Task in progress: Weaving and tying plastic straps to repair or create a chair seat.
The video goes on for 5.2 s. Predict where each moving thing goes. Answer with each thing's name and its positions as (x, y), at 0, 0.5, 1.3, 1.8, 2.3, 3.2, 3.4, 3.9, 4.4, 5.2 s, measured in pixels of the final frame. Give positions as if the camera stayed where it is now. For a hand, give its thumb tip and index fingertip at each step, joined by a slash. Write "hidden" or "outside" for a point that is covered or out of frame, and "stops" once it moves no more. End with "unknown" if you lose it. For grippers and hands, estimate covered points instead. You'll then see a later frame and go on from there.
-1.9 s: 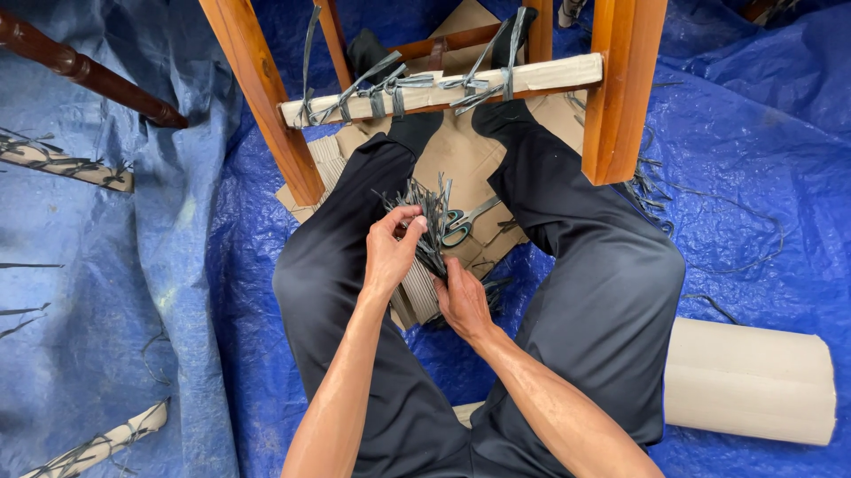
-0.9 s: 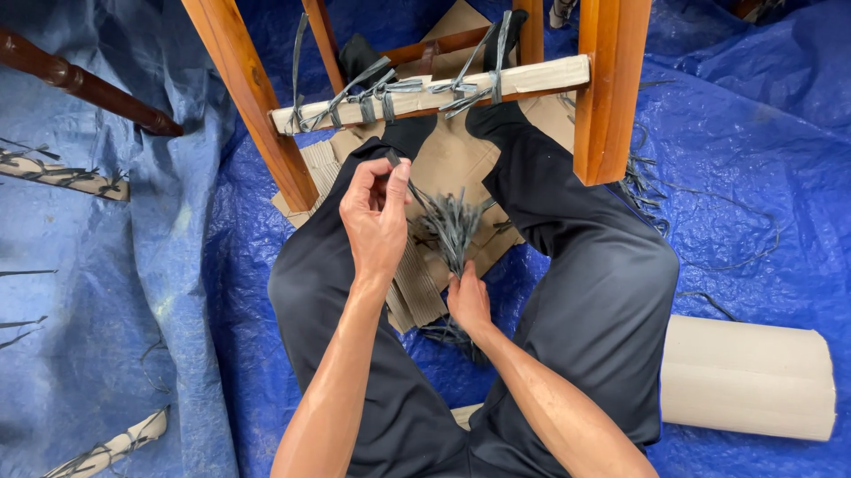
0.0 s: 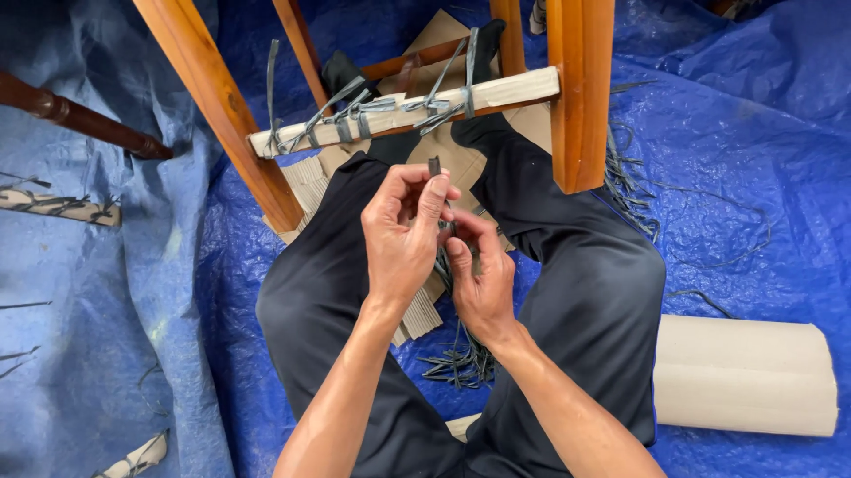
grey plastic strap: (443, 206) (492, 187) (516, 112) (489, 41) (511, 87) (509, 111) (506, 113) (483, 169) (507, 111) (502, 100)
left hand: (441, 182)/(443, 178) (506, 75)/(501, 63) (507, 103)/(505, 90) (501, 102)/(498, 86) (508, 96)/(498, 92) (506, 127)/(495, 138) (504, 131)/(495, 147) (503, 117)/(493, 130) (494, 144)/(497, 143) (490, 108)/(480, 118)
right hand: (453, 240)/(456, 221) (500, 132)/(491, 132) (522, 130)/(508, 141) outside (502, 110)/(512, 85) (499, 200)/(492, 206) (495, 213)/(492, 217) (513, 107)/(499, 89) (518, 37)/(524, 31) (499, 74)/(499, 69)

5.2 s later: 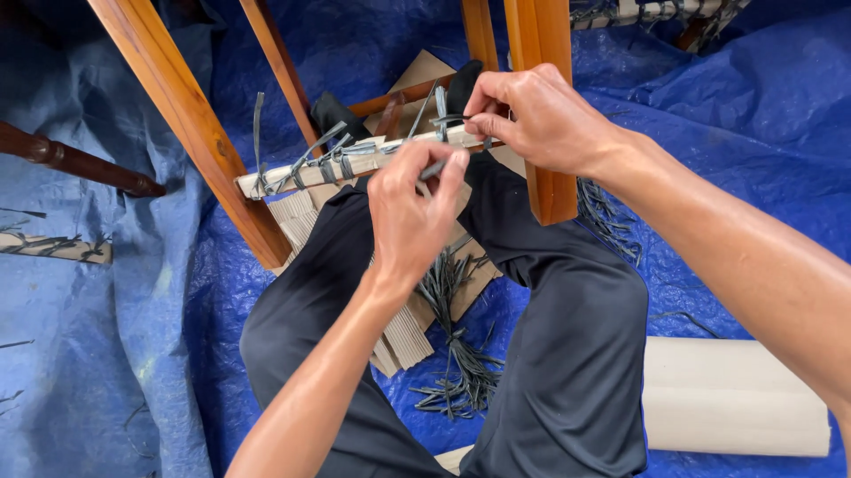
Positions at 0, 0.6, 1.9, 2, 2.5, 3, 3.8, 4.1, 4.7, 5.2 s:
grey plastic strap: (476, 142) (474, 136) (481, 132) (478, 134) (484, 134) (480, 118) (477, 127) (485, 137) (488, 142) (518, 159)
left hand: (463, 152)/(455, 160) (460, 135)/(462, 103) (477, 179)/(463, 193) (479, 179)/(465, 193) (474, 176)/(460, 185) (481, 89)/(460, 99) (473, 120)/(473, 99) (475, 117)/(472, 115) (470, 116)/(460, 115) (407, 177)/(395, 174)
right hand: (473, 117)/(472, 112) (482, 133)/(477, 125) (473, 105)/(506, 103) (471, 117)/(499, 114) (481, 104)/(490, 114) (478, 126)/(474, 120) (488, 123)/(494, 112) (488, 122)/(497, 119) (507, 175)/(502, 168) (483, 168)/(493, 165)

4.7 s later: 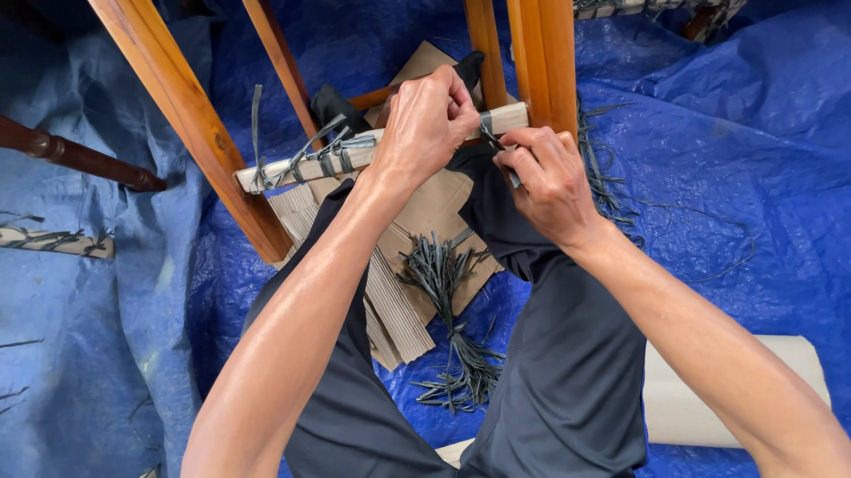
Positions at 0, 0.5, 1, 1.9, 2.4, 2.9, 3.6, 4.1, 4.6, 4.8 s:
grey plastic strap: (489, 133) (518, 153) stops
left hand: (471, 107)/(461, 106) (408, 169)/(396, 166) (417, 146)/(429, 158) (429, 158)/(423, 160) (424, 89)/(415, 94) (424, 115)/(411, 116) (429, 124)/(417, 127) stops
right hand: (508, 167)/(503, 160) (484, 159)/(494, 156) (438, 109)/(450, 105) (434, 100)/(443, 99) (443, 112)/(433, 105) (432, 104)/(442, 112) (432, 108)/(434, 109) (430, 103)/(443, 92) (435, 97)/(438, 90) (437, 100)/(439, 94)

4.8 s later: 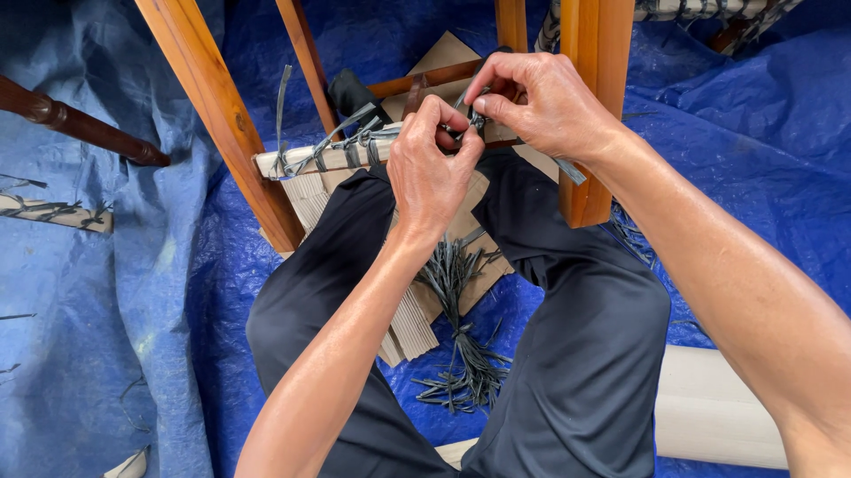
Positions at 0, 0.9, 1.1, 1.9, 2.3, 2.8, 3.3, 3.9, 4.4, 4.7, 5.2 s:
left hand: (471, 129)/(457, 132) (470, 124)/(456, 126) (469, 135)/(450, 118) (473, 129)/(466, 125) (473, 126)/(465, 125) (471, 130)/(467, 126) (475, 121)/(464, 114) (480, 144)/(474, 132) (473, 139)/(472, 134) (472, 149)/(473, 149) (479, 166)/(473, 165)
right hand: (478, 103)/(479, 96) (485, 117)/(485, 111) (485, 118)/(486, 111) (483, 112)/(483, 106) (487, 124)/(480, 115) (479, 106)/(490, 101) (493, 104)/(489, 91) (489, 96)/(500, 90) (478, 85)/(484, 83) (473, 74)/(483, 71) (483, 159)/(479, 139)

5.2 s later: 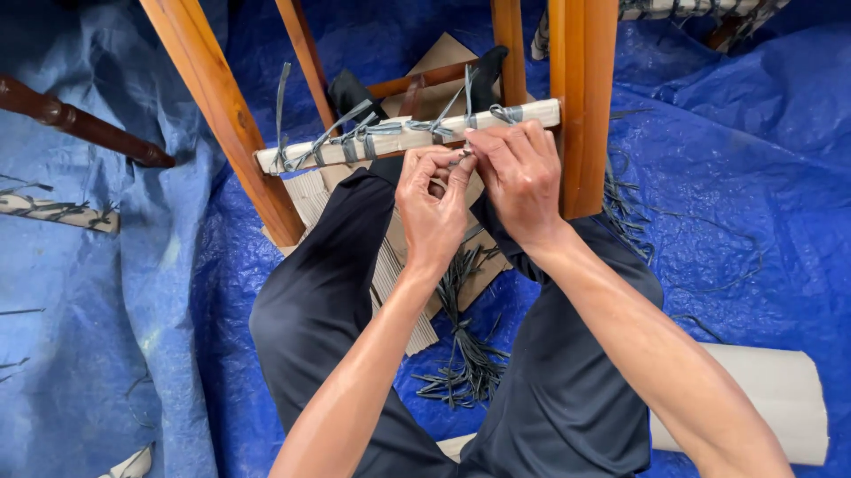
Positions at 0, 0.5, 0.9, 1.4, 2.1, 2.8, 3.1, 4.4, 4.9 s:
grey plastic strap: (471, 125) (482, 118) (471, 123) (478, 112) (474, 114) (479, 113) (480, 114) (475, 144) (475, 144)
left hand: (470, 157)/(464, 156) (480, 110)/(468, 111) (467, 119)/(467, 111) (472, 122)/(465, 117) (469, 121)/(464, 115) (464, 125)/(470, 111) (467, 128)/(471, 114) (463, 287)/(440, 280) unknown
right hand: (474, 150)/(470, 131) (479, 132)/(484, 128) (483, 133)/(478, 121) (486, 106)/(500, 119) (474, 125)/(477, 120) (473, 128)/(473, 124) (471, 132)/(473, 125) (468, 297)/(468, 297) (449, 339)/(447, 339)

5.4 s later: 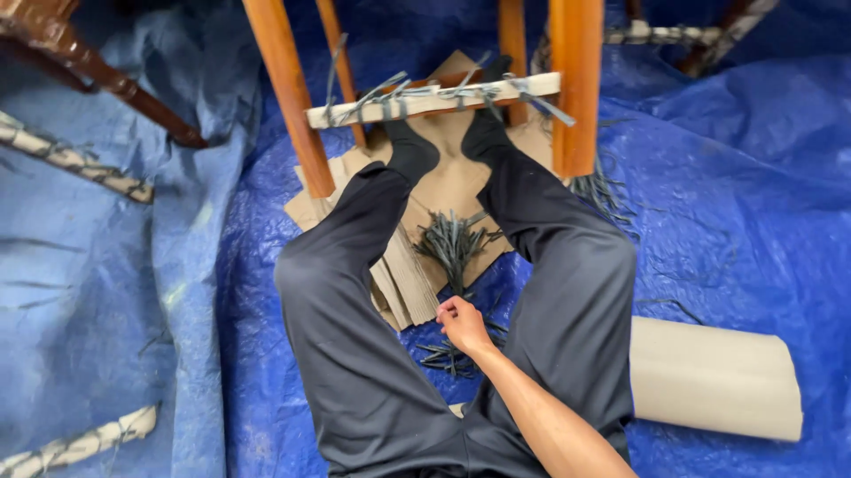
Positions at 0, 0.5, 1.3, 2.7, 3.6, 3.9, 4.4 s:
corrugated cardboard strip: (408, 278) (408, 278) (409, 256) (408, 268) (410, 246) (481, 177) (582, 23)
left hand: (455, 452)/(438, 408) (449, 304)/(439, 295) (428, 287)/(413, 272) (418, 280)/(413, 273) (392, 222)/(392, 225) (460, 142)/(446, 114) (437, 335)/(415, 311)
right hand: (441, 309)/(440, 310) (438, 318)/(440, 310) (441, 289)/(441, 284) (443, 299)/(442, 271) (429, 301)/(456, 257) (486, 253)/(514, 229) (595, 76)/(627, 50)

